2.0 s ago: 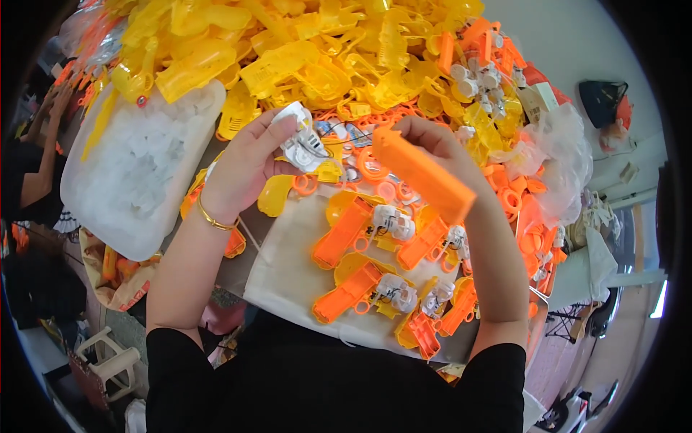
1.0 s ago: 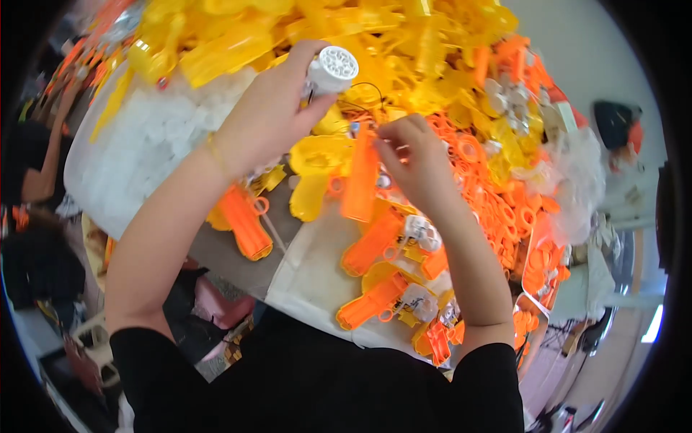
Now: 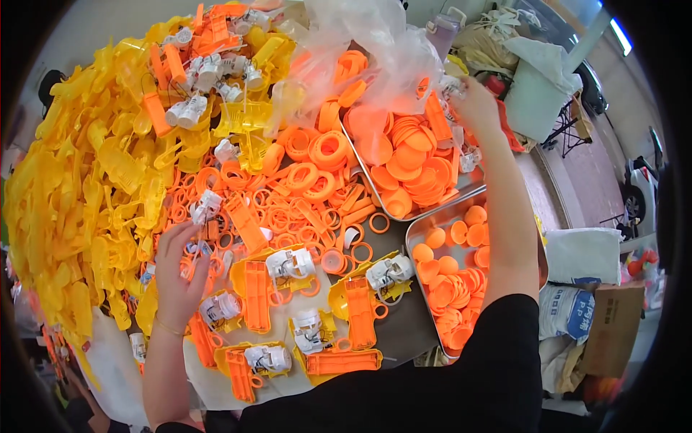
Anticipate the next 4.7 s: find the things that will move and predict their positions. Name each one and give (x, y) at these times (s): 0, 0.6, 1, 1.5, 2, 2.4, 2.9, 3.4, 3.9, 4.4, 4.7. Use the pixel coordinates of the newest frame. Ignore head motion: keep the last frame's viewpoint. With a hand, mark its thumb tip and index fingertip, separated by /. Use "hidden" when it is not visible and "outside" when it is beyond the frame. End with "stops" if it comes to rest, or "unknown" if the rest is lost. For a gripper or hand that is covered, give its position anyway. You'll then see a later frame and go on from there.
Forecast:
white motor with tube and orange battery holder: (452, 89) (131, 194) (121, 284) (138, 277) (139, 281) (141, 282) (143, 289) (147, 292) (143, 290) (158, 312) (158, 301)
left hand: (203, 257)/(195, 227) (196, 292)/(165, 257) (145, 324)/(144, 320) (151, 314)/(147, 317) (153, 321)/(141, 308) (153, 319)/(142, 308) (151, 318)/(143, 313) (153, 317)/(147, 314) (151, 328)/(150, 324) (168, 331)/(140, 311) (171, 327)/(139, 308)
right hand: (450, 96)/(462, 80) (142, 245)/(119, 175) (126, 300)/(112, 274) (140, 290)/(130, 265) (141, 294)/(128, 271) (143, 296)/(132, 273) (144, 302)/(132, 278) (148, 305)/(136, 283) (151, 295)/(138, 276) (166, 321)/(157, 300) (169, 308)/(157, 288)

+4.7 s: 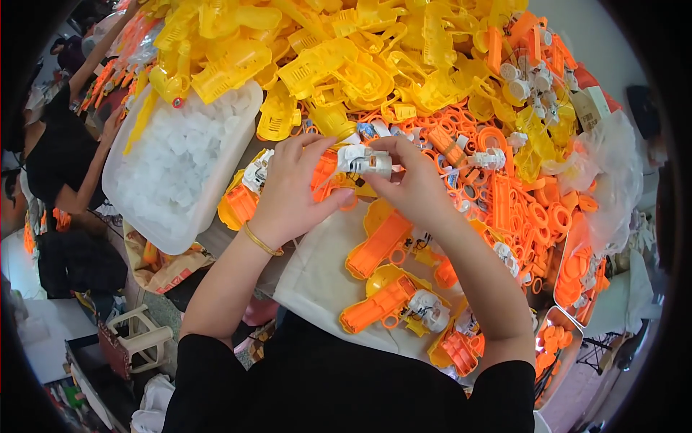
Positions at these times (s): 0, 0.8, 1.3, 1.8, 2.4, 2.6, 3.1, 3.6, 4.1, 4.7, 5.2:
white motor with tube and orange battery holder: (363, 161) (346, 187) (359, 195) (344, 134) (363, 155) (367, 166) (373, 168) (360, 176) (358, 172) (356, 172) (365, 160)
left hand: (343, 194)/(332, 142) (328, 193)/(330, 154) (341, 198)/(355, 168) (342, 154)/(335, 126) (330, 155)/(338, 152) (335, 159)/(343, 152) (341, 194)/(326, 149) (340, 197)/(321, 154) (340, 195)/(314, 153) (340, 197)/(310, 147) (337, 194)/(319, 150)
right hand: (367, 179)/(372, 149) (475, 151)/(476, 143) (488, 160)/(490, 145) (505, 194)/(514, 190) (449, 192)/(452, 163) (390, 178)/(379, 139) (372, 175)/(378, 158) (365, 179)/(371, 162) (363, 181)/(363, 160) (361, 186)/(362, 158) (381, 170)/(375, 150)

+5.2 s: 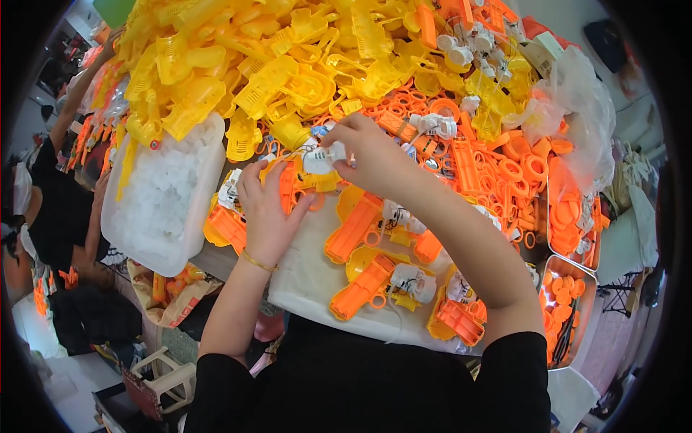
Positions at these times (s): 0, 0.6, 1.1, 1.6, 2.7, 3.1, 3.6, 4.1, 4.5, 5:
white motor with tube and orange battery holder: (323, 159) (309, 151) (318, 138) (314, 137) (270, 143) (280, 142) (295, 150) (294, 154) (299, 170) (289, 204)
left hand: (306, 196)/(281, 160) (309, 164)/(299, 137) (316, 161)/(311, 136) (311, 158)/(307, 135) (281, 159)/(277, 140) (291, 155)/(278, 138) (296, 163)/(280, 142) (297, 166)/(279, 144) (296, 188)/(281, 165) (287, 223)/(272, 197)
right hand: (339, 164)/(330, 148) (315, 160)/(321, 141) (339, 146)/(323, 117) (324, 148)/(319, 116) (302, 150)/(304, 133) (318, 177)/(314, 167) (306, 199)/(316, 187) (313, 189)/(320, 184) (311, 212)/(316, 204) (310, 241)/(317, 236)

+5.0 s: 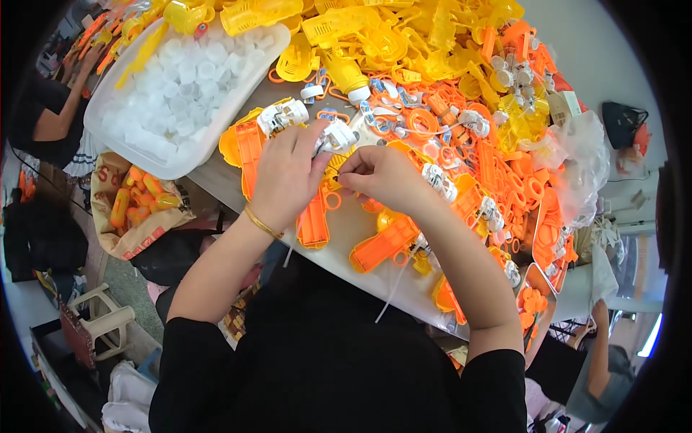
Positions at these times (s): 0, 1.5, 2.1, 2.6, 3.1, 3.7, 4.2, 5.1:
white motor with tube and orange battery holder: (335, 137) (338, 150) (344, 156) (349, 160) (329, 171) (343, 174) (337, 168) (365, 144)
orange battery pack with tape band: (443, 110) (443, 110) (443, 110) (443, 110) (445, 112) (482, 98) (373, 125) (393, 122)
left hand: (327, 156)/(326, 123) (329, 163)/(321, 135) (331, 169)/(326, 138) (334, 172)/(336, 143) (326, 188)/(320, 155) (333, 191)/(332, 153) (343, 182)/(336, 140) (318, 198)/(322, 143)
right hand: (342, 183)/(346, 180) (339, 181)/(350, 188) (338, 183)/(350, 188) (497, 183)/(500, 178) (451, 138)/(454, 133) (456, 102)/(470, 102) (373, 94)/(352, 118) (379, 104)/(381, 132)

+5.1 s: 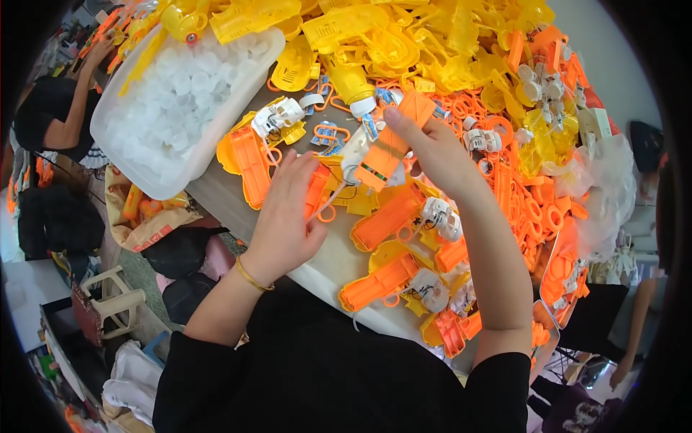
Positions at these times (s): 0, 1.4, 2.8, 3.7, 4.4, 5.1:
white motor with tube and orange battery holder: (361, 165) (363, 190) (363, 194) (351, 180) (353, 176) (369, 184)
orange battery pack with tape band: (394, 141) (342, 120) (403, 98) (470, 160) stops
left hand: (311, 218)/(315, 162) (333, 219)/(306, 158) (336, 226)/(309, 163) (301, 187)/(291, 187) (320, 183)/(311, 180) (328, 196)/(322, 185)
right hand: (375, 123)/(382, 149) (321, 120)/(334, 133) (385, 94)/(384, 86) (361, 203)/(366, 166) (353, 198)/(360, 159) (335, 201)/(361, 148)

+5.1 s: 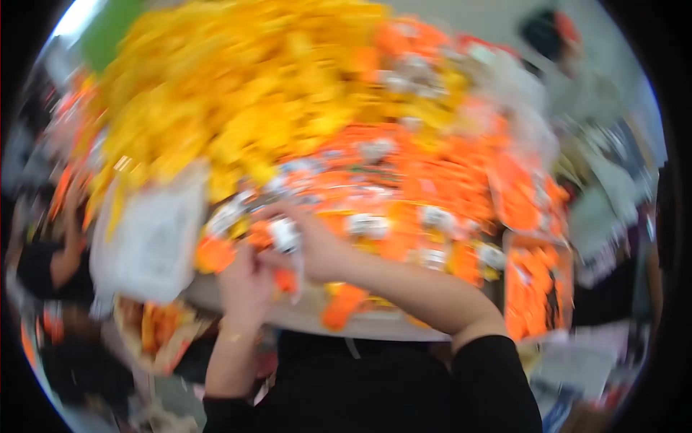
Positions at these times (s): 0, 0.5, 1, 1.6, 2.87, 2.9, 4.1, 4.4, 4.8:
white motor with tube and orange battery holder: (283, 235) (573, 176) hidden hidden hidden hidden hidden hidden hidden
empty yellow toy gun shell: (271, 242) (271, 242) (271, 242) (266, 245) (389, 123) (389, 124) (419, 121) stops
yellow and orange toy gun assembly: (337, 225) (337, 225) (337, 225) (337, 225) (315, 228) (310, 230) (276, 238) (269, 249) (269, 249)
yellow and orange toy gun assembly: (349, 300) (349, 300) (349, 300) (346, 288) (349, 283) (349, 283) (349, 287) (353, 282) (359, 285)
yellow and orange toy gun assembly: (216, 240) (216, 240) (216, 240) (216, 240) (216, 240) (216, 240) (216, 240) (216, 240) (215, 256)
yellow and orange toy gun assembly: (407, 224) (407, 224) (407, 224) (407, 224) (407, 224) (407, 224) (407, 224) (407, 224) (380, 211)
left hand: (269, 259)/(262, 254) (301, 279)/(308, 258) (260, 271)/(256, 251) (275, 280)/(256, 245) (337, 275)/(317, 223) (334, 273)/(313, 223) (301, 271)/(280, 225) (273, 274)/(241, 236) (227, 287)/(213, 250)
right hand: (267, 257)/(266, 216) (562, 177)/(573, 167) (555, 166)/(557, 154) (375, 303)/(340, 279) (419, 138)/(424, 117) (418, 137)/(423, 118) (374, 306)/(343, 263) (379, 289)/(338, 256) (363, 234)/(357, 217)

